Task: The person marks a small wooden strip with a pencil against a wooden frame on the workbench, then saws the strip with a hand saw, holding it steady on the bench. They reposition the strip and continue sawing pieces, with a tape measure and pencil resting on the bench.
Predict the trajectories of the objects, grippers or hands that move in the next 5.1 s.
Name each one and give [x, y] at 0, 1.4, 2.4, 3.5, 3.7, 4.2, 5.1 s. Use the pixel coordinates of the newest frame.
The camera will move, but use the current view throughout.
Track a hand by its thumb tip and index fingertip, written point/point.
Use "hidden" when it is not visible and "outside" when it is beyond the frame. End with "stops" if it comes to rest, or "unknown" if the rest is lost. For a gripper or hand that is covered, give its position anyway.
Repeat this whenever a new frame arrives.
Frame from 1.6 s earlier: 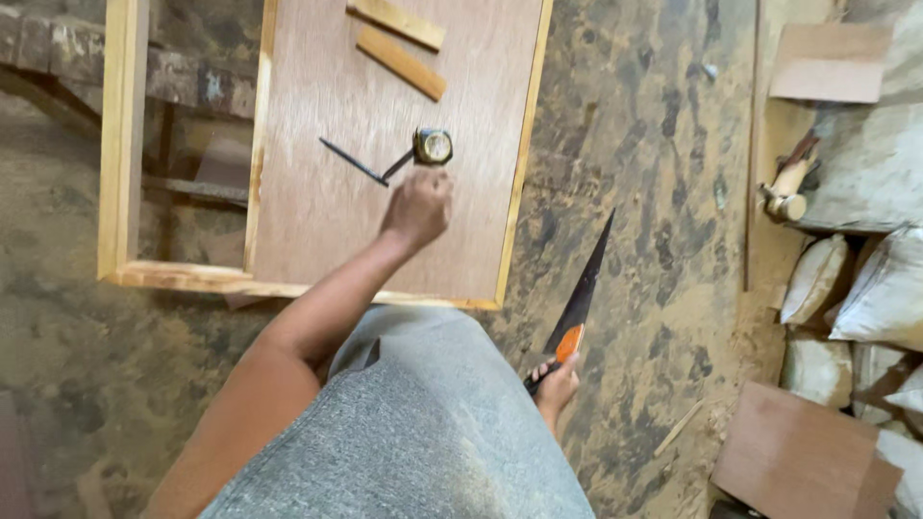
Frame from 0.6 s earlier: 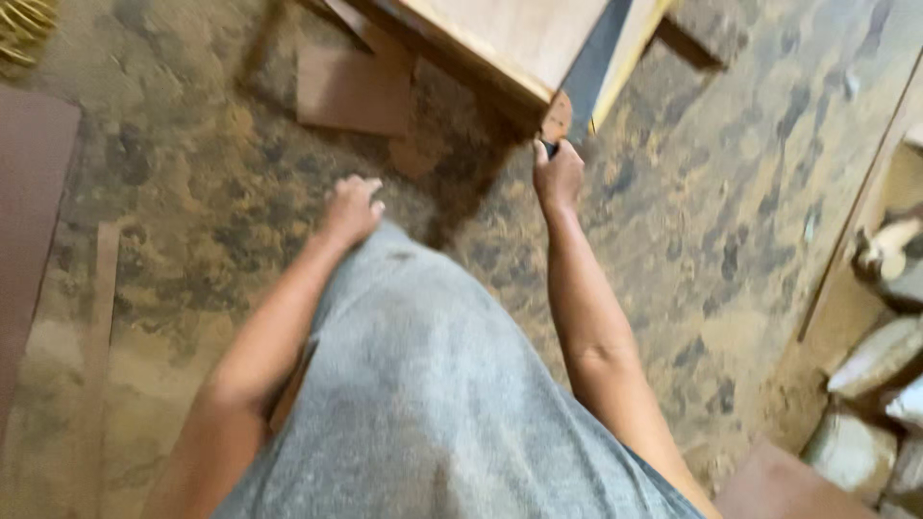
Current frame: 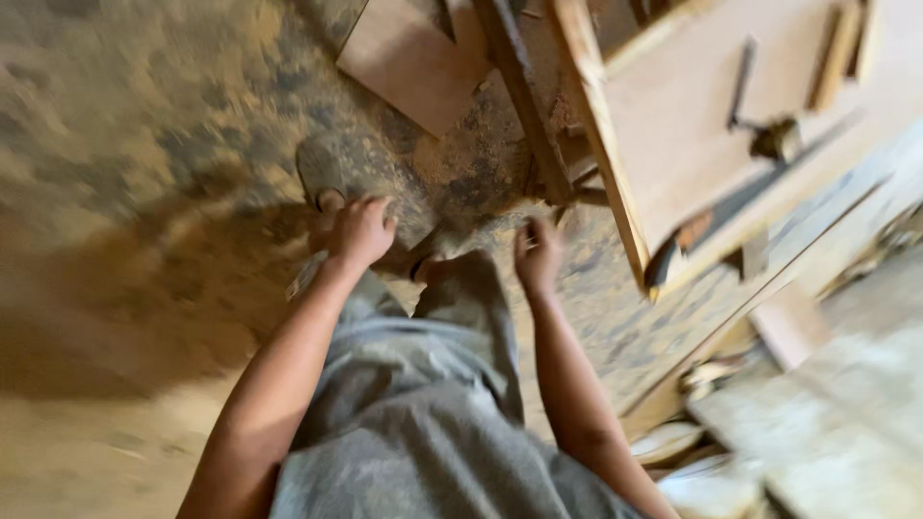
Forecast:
long wooden strip: hidden [487, 163] [459, 150] outside [640, 5] outside outside
left hand: [399, 213]/[395, 191] [432, 264]/[424, 248] outside outside outside outside outside
right hand: [519, 212]/[526, 201] [485, 149]/[470, 161] [475, 152]/[437, 192] [631, 49]/[586, 76] [620, 66]/[580, 87] [596, 38]/[585, 66] [571, 17]/[575, 30]

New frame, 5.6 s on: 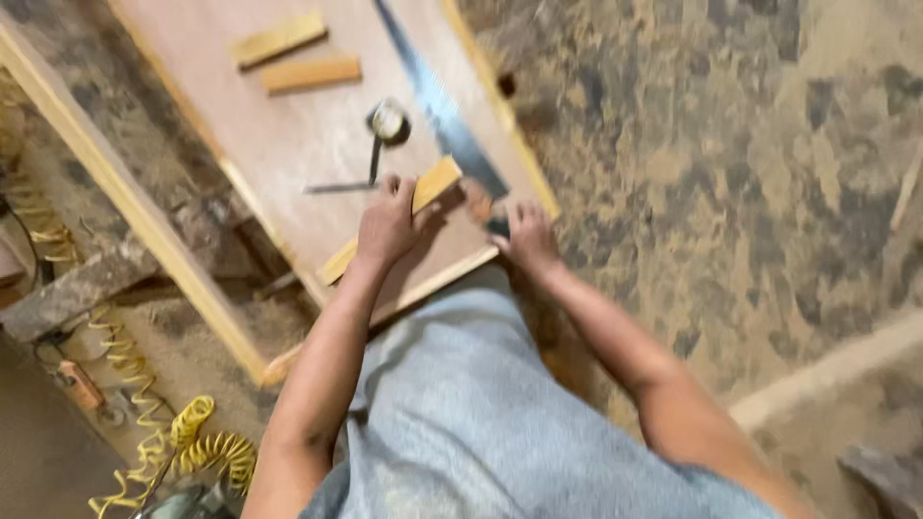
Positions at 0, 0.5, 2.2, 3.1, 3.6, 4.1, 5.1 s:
hand saw with orange and black handle: [450, 133] [569, 126] [544, 151] [546, 77] [411, 78] stops
long wooden strip: [392, 221] [432, 163] [431, 163] [435, 190] [380, 242] [362, 249] [326, 314]
left hand: [437, 206]/[416, 184] [491, 162]/[479, 119] [475, 120]/[461, 100] [506, 192]/[514, 164] [375, 226]/[322, 215] [263, 290]/[268, 291] [221, 321]/[227, 328]
right hand: [488, 237]/[501, 205] [570, 228]/[577, 228] [604, 258]/[609, 278] [564, 179]/[577, 183] [424, 172]/[420, 154] [384, 281]/[393, 267] [324, 364]/[339, 342]

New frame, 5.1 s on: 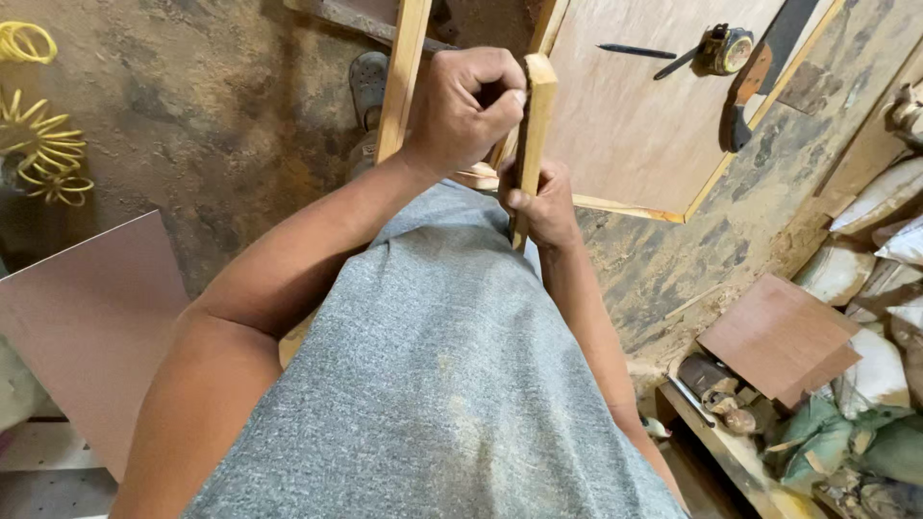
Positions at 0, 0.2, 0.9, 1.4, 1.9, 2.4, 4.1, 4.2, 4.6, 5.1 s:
long wooden strip: [531, 151] [606, 135] [493, 164] [488, 166] [494, 164] [490, 168] [476, 180] stops
black pencil: [637, 50] [637, 50] hidden hidden hidden hidden hidden hidden [569, 153] [540, 130]
left hand: [513, 90]/[508, 101] [509, 114]/[500, 127] [395, 132]/[376, 86] [398, 147]/[369, 90] [447, 165]/[456, 130] [482, 172]/[463, 157] [469, 194]/[446, 170] stops
right hand: [502, 197]/[498, 178] [615, 165]/[595, 163] [487, 175]/[484, 150] [476, 166]/[474, 148] [470, 172]/[477, 146] [489, 174]/[494, 150] unknown

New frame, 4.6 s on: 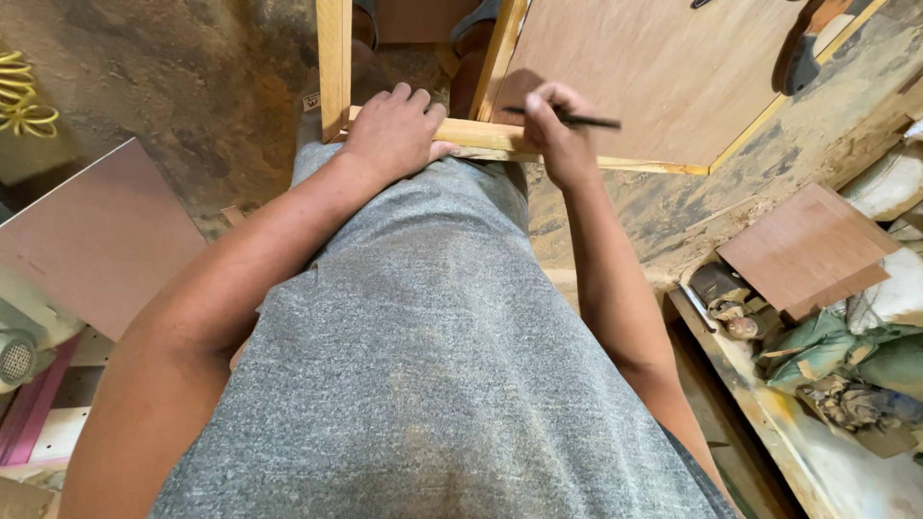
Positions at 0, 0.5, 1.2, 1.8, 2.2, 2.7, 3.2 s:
hand saw with orange and black handle: [818, 23] [818, 23] [818, 23] [818, 23] outside [898, 93] [919, 83]
long wooden strip: [461, 133] [462, 131] [457, 127] [465, 127] [519, 127] [658, 100] outside
black pencil: [562, 118] [530, 87] [528, 90] [594, 8] stops
left hand: [453, 154]/[430, 119] [453, 151]/[429, 114] [449, 147]/[424, 116] [439, 140]/[426, 103] [496, 141]/[496, 110] [648, 117]/[647, 91] [905, 2]/outside
right hand: [530, 101]/[526, 103] [490, 105]/[490, 106] [481, 100]/[484, 104] [575, 48]/[579, 35] [736, 9]/outside [771, 99]/[782, 77] [761, 147]/[750, 161]

